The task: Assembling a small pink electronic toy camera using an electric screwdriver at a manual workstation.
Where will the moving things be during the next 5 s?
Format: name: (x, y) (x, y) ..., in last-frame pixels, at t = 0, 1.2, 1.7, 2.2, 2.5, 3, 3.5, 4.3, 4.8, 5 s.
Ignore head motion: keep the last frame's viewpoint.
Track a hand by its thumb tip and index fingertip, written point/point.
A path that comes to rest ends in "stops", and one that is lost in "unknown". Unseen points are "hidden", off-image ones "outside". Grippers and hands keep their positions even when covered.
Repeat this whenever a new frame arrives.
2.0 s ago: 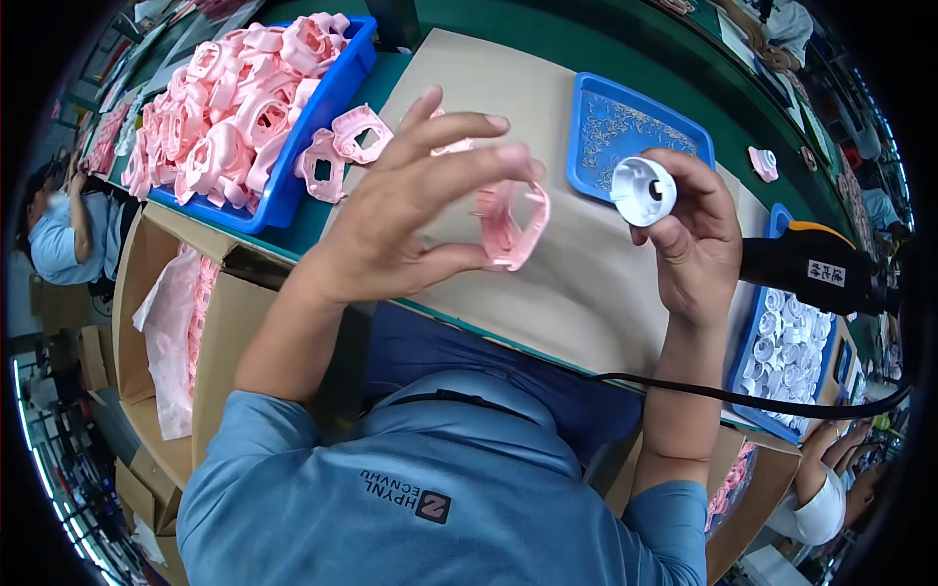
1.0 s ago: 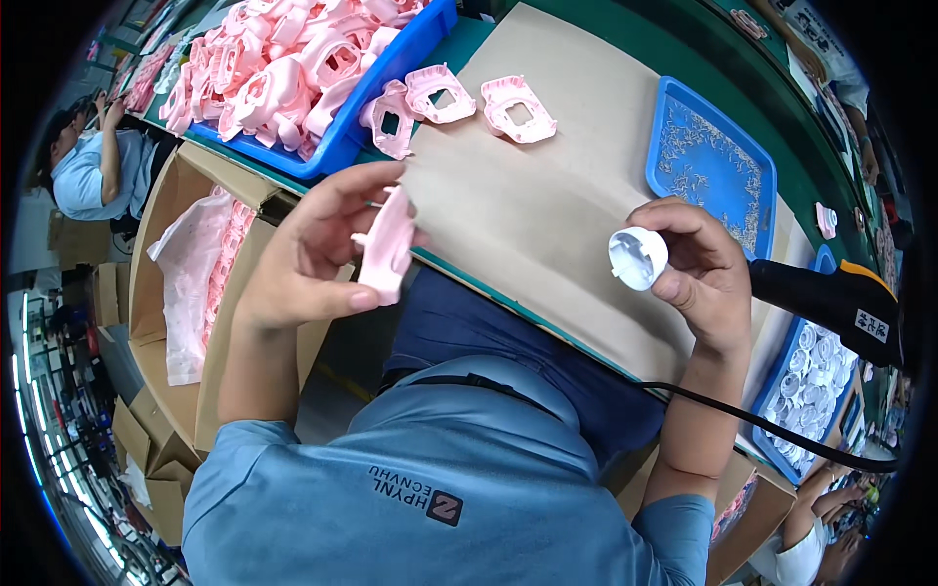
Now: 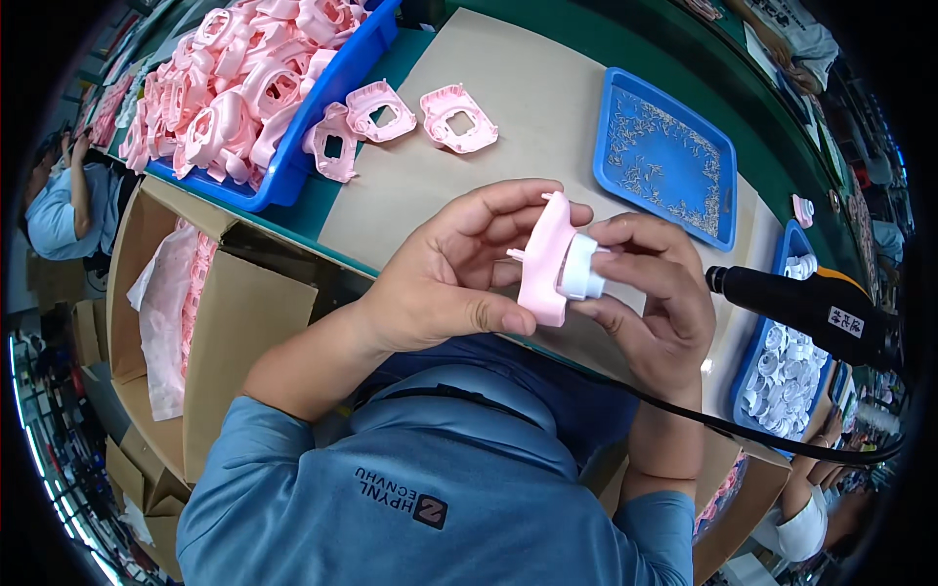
pink camera front shell: (545, 259) (630, 275) (630, 275) (630, 275) (630, 275) (630, 275) (630, 275) (630, 275) (635, 285) (633, 288)
white lens barrel: (583, 267) hidden (617, 276) (617, 276) (617, 276) (617, 276) (617, 276) (617, 276) (620, 285) (619, 287)
black and orange electric screwdriver: (809, 308) (835, 237) (845, 282) (807, 176) (804, 166) (815, 169) (842, 226) (841, 244) (781, 290) (763, 277)
left hand: (534, 336)/(554, 180) (640, 280)/(679, 221) (646, 200)/(666, 159) (607, 155)/(614, 139) (611, 164)/(620, 152) (619, 159)/(622, 146) (675, 202)/(670, 193) (667, 245)/(677, 234) (613, 328)/(645, 265) (613, 323)/(645, 269)
right hand: (578, 307)/(599, 258) (847, 243)/(857, 180) (839, 260)/(853, 233) (786, 145)/(795, 129) (787, 141)/(795, 124) (805, 150)/(810, 126) (886, 276)/(889, 206) (893, 300)/(894, 224) (833, 350)/(838, 257) (806, 335)/(812, 240)

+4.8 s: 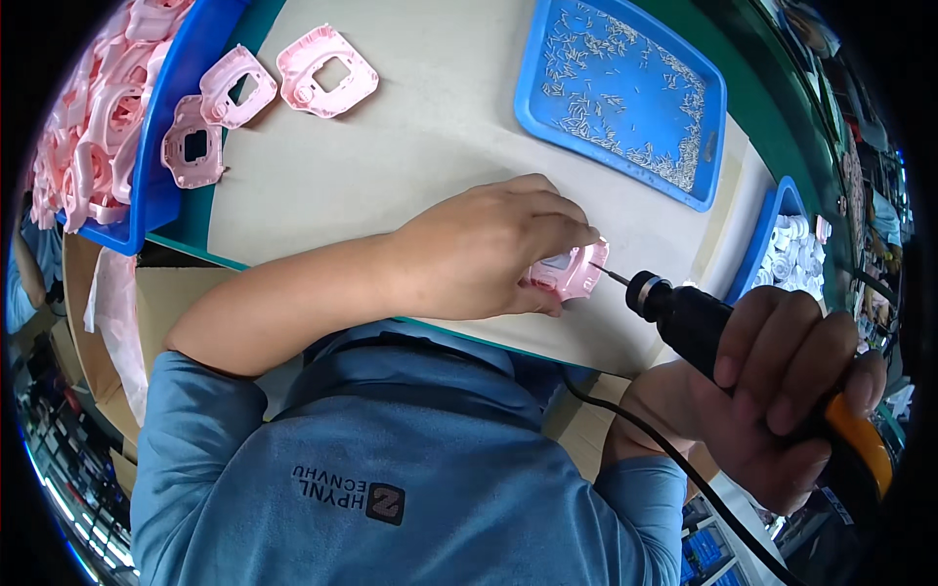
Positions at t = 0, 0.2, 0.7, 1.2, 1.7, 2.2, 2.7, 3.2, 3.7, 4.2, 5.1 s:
black and orange electric screwdriver: (762, 374) (757, 354) (737, 374) (811, 316) (805, 148) (812, 164) (833, 285) (827, 298) (811, 338) (737, 383) (704, 421)
left hand: (546, 310)/(591, 235) (547, 304)/(589, 241) (551, 302)/(593, 236) (548, 313)/(590, 245) (547, 314)/(587, 235) (556, 262)/(583, 209) (606, 179)/(606, 158) (598, 191)/(602, 178) (600, 250)/(621, 215) (552, 303)/(606, 244) (558, 305)/(608, 253)
right hand: (791, 490)/(856, 396) (768, 461)/(834, 357) (722, 468)/(784, 381) (872, 372)/(892, 294) (811, 98)/(818, 87) (831, 120)/(838, 109) unknown

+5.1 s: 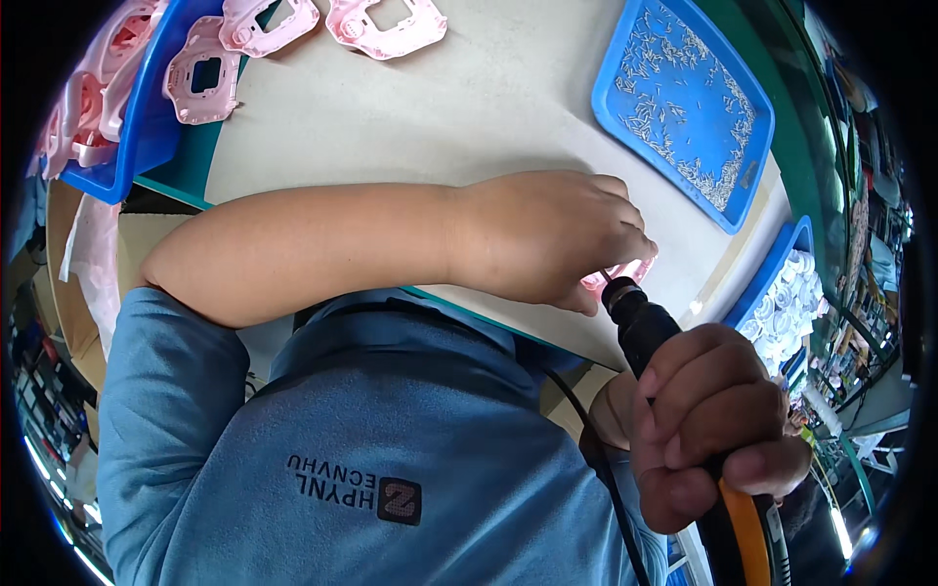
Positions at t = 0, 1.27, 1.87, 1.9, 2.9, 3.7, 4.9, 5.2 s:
pink camera front shell: (619, 272) (845, 228) stops
black and orange electric screwdriver: (703, 432) (732, 294) (732, 294) (732, 294) (732, 294) (732, 294) (825, 227) (822, 292)
pink camera front shell: (387, 21) (387, 21) (411, 24) (412, 26) (550, 217) (560, 283) (633, 234) (633, 234)
white lens barrel: hidden hidden hidden hidden (647, 266) (599, 284) (620, 221) (620, 221)
left hand: (587, 299)/(644, 257) (568, 262)/(595, 245) (337, 42)/outside (334, 42)/outside (529, 318)/(596, 137) (524, 379)/(604, 195) (622, 146)/(655, 111) (631, 151)/(662, 138)
right hand: (681, 500)/(749, 463) (828, 250)/(830, 238) (780, 272)/(793, 255) (782, 270)/(796, 252) (619, 313)/(673, 236) (563, 310)/(617, 255) unknown

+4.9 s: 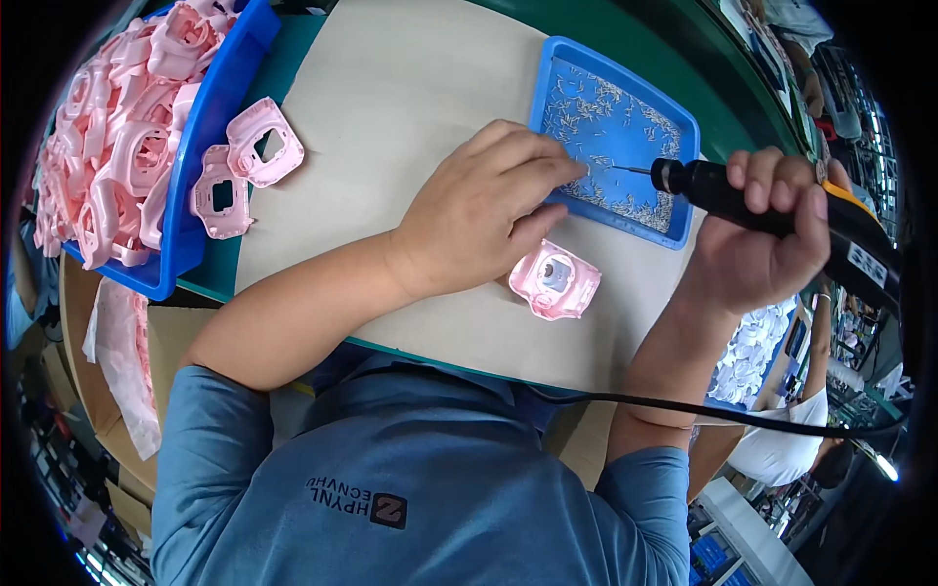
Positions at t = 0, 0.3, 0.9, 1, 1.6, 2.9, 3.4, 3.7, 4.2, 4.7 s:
black and orange electric screwdriver: (784, 212) (789, 276) (789, 316) (790, 321) (778, 375) (746, 365) (782, 233) (793, 298) (788, 343) (781, 353)
pink camera front shell: (555, 280) (555, 280) (555, 280) (555, 280) (571, 294) stops
white lens barrel: (555, 272) (555, 272) (555, 272) (555, 272) (561, 285) (565, 288) stops
left hand: (560, 213)/(579, 179) (567, 216)/(587, 200) (572, 241)/(585, 229) (569, 244)/(584, 231) (565, 311)/(607, 264) (547, 324)/(586, 266) (550, 333)/(589, 267) (570, 258)/(601, 207) (570, 274)/(585, 261) (571, 282)/(589, 270)
right hand: (820, 207)/(829, 153) (857, 350)/(886, 264) (860, 396)/(893, 314) (860, 395)/(892, 315) (813, 448)/(850, 371) (746, 377)/(779, 329) (769, 209)/(792, 169) (834, 326)/(846, 283) (829, 409)/(814, 385) (827, 437)/(858, 371)

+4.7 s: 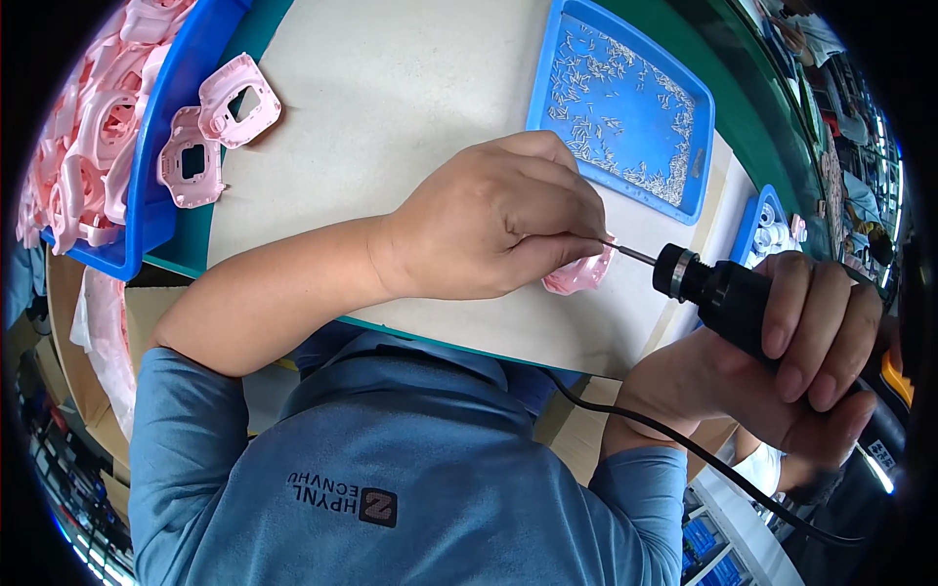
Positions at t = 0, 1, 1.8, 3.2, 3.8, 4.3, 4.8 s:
black and orange electric screwdriver: (791, 334) (775, 368) (734, 351) (744, 312) stops
pink camera front shell: (580, 268) (578, 261) (592, 273) (748, 111) stops
white lens barrel: (569, 255) (567, 257) hidden (758, 114) stops
pink camera front shell: (239, 101) (239, 101) (239, 101) (239, 101) (239, 101) (265, 88) (495, 245)
white lens barrel: hidden hidden hidden hidden hidden (625, 273) (615, 345)
left hand: (573, 248)/(593, 234) (569, 281)/(606, 236) (555, 294)/(597, 250) (557, 268)/(558, 242) (468, 247)/(508, 217) (238, 102)/(280, 65) (486, 257)/(512, 175)
right hand: (857, 431)/(891, 361) (819, 453)/(868, 387) (743, 411)/(792, 325) (763, 106)/(772, 97) (763, 233)/(771, 214) (633, 289)/(636, 269) (598, 369)/(614, 328)

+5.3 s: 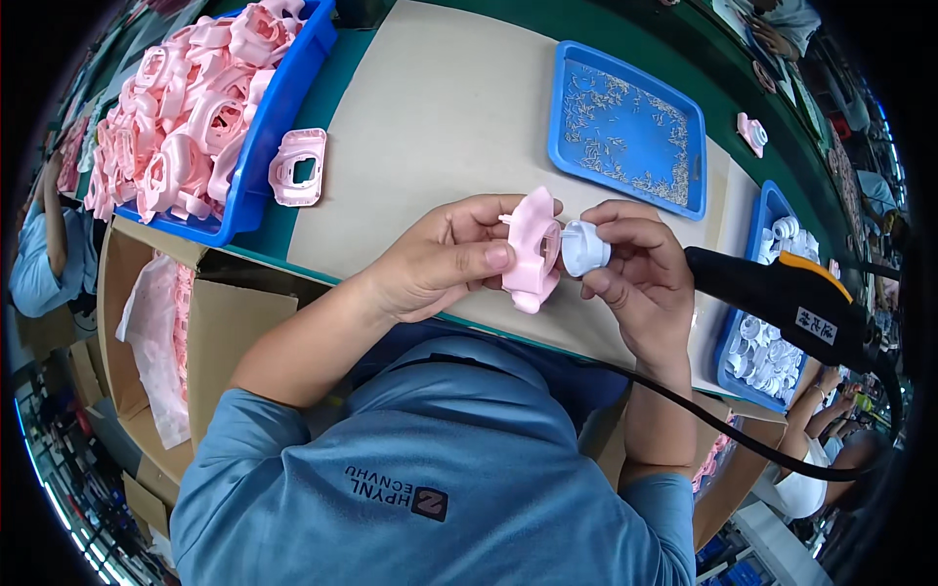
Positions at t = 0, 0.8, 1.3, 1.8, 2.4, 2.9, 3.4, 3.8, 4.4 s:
black and orange electric screwdriver: (784, 300) (784, 300) (759, 105) (746, 92) (769, 141) (771, 166) (769, 240) (735, 268) (715, 269)
pink camera front shell: (532, 249) (581, 275) (592, 259) (585, 253) (585, 253) (585, 253) (585, 253) (596, 270) (597, 270)
white lens barrel: (583, 248) (570, 267) (583, 249) (583, 249) (583, 249) (583, 249) (583, 249) (590, 264) (589, 262)
left hand: (508, 246)/(551, 209) (566, 295)/(602, 238) (591, 273)/(607, 224) (594, 238)/(603, 216) (589, 178)/(588, 146) (587, 183)/(588, 172) (588, 272)/(620, 205) (577, 292)/(616, 241) (574, 291)/(614, 242)
right hand: (586, 282)/(599, 230) (765, 381)/(801, 332) (744, 66)/(755, 49) (724, 53)/(736, 37) (822, 122)/(812, 74) (848, 160)/(832, 101) (847, 269)/(838, 201) (774, 282)/(785, 211) (754, 286)/(764, 224)

